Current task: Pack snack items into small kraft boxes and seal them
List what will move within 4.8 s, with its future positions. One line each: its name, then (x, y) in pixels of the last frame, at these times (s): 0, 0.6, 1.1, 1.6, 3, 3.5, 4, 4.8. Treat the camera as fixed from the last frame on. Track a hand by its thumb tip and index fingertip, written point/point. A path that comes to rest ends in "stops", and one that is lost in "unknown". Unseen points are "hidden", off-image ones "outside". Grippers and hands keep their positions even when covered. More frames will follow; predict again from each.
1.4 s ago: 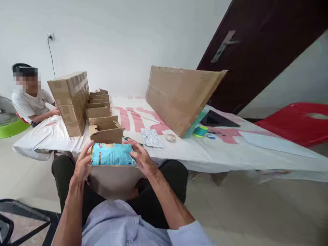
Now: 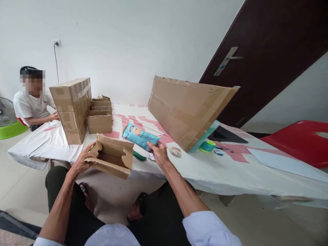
blue snack packet: (140, 137) (102, 128) (107, 124) (106, 126) hidden hidden hidden hidden
small kraft box: (111, 155) (102, 152) (114, 144) (122, 144) (110, 130) (104, 126) (99, 123) (102, 119)
green utility knife: (139, 156) (139, 156) (139, 156) (139, 156) (139, 156) (139, 156) (139, 156) (140, 138)
left hand: (95, 162)/(97, 162) (88, 162)/(92, 158) (92, 152)/(95, 148) (109, 131)/(104, 135) (96, 149)/(93, 152) (106, 136)/(104, 139) (105, 130)/(103, 135) (108, 129)/(106, 131)
right hand: (146, 142)/(149, 140) (107, 128)/(110, 127) (126, 140)/(124, 139) (135, 141)/(135, 142) (124, 125)/(126, 129) unknown

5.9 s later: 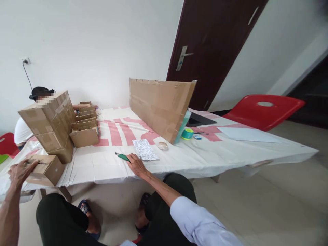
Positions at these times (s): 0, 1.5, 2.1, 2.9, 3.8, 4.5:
green utility knife: (123, 157) hidden hidden (120, 166) (110, 181) (120, 164)
right hand: (129, 162)/(125, 160) (120, 162)/(115, 158) (119, 162)/(115, 158) (125, 161)/(123, 160) (112, 169)/(110, 170) (127, 163)/(124, 162)

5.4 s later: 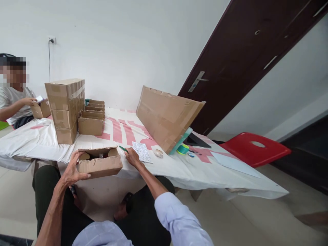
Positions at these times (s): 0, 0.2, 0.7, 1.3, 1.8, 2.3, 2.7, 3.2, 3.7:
small kraft box with worn flaps: (99, 162) (100, 160) (100, 157) (101, 159) (103, 160) (103, 161) (99, 159) (104, 156) (104, 155)
left hand: (89, 174)/(85, 153) (90, 171)/(85, 151) (90, 166)/(85, 148) (93, 167)/(88, 147) (94, 168)/(89, 148) (97, 166)/(93, 151) (97, 158)/(94, 149) stops
right hand: (125, 149)/(123, 150) (125, 146)/(123, 146) (116, 144)/(115, 141) (106, 150)/(107, 155) (105, 153)/(104, 154) (104, 152)/(103, 151) (107, 148)/(104, 148) (160, 142)/(159, 142) (172, 145)/(170, 146)

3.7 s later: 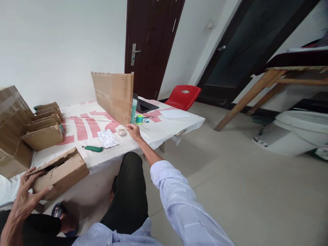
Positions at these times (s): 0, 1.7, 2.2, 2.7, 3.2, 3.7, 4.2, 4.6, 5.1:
small kraft box with worn flaps: (60, 174) hidden hidden (61, 172) (61, 177) (68, 182) (69, 180) (65, 183) (66, 182)
right hand: (126, 128)/(126, 128) (122, 129)/(121, 129) (123, 130)/(122, 131) (119, 127)/(119, 128) (70, 188)/(63, 174) (81, 177)/(78, 174) (87, 187)/(83, 184) (81, 190)/(78, 187) (79, 193)/(77, 186)

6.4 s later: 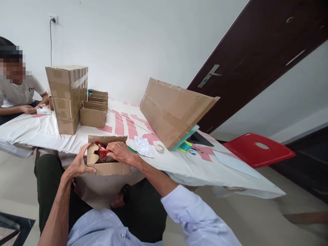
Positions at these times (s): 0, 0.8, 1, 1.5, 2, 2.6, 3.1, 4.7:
small kraft box with worn flaps: (108, 156) (105, 149) (105, 149) (105, 149) (105, 149) (105, 140) (108, 151) (111, 157)
red snack packet: (103, 153) (110, 140) (106, 124) (104, 127) (103, 126) (90, 98) (92, 121) (94, 125)
left hand: (97, 171)/(91, 143) (103, 137)/(102, 130) (96, 123)/(94, 117) (91, 121)/(91, 128) (90, 118)/(88, 127) (85, 105)/(82, 100) (89, 122)/(85, 121) (91, 164)/(90, 142)
right hand: (108, 153)/(107, 153) (113, 133)/(113, 132) (120, 123)/(124, 114) (113, 123)/(112, 125) (113, 123)/(111, 125) (113, 131)/(116, 129) (118, 139)/(119, 142) (125, 142)/(124, 145)

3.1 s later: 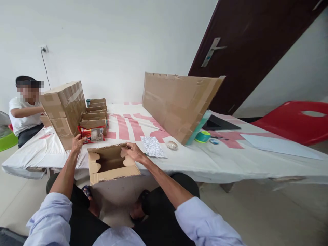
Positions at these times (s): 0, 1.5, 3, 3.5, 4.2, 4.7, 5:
small kraft box with worn flaps: (112, 163) (115, 170) (116, 169) (111, 166) stops
left hand: (89, 136)/(86, 135) (95, 182)/(93, 157) (110, 186)/(99, 158) (112, 180)/(102, 158) stops
right hand: (121, 148)/(123, 150) (127, 151)/(128, 153) unknown

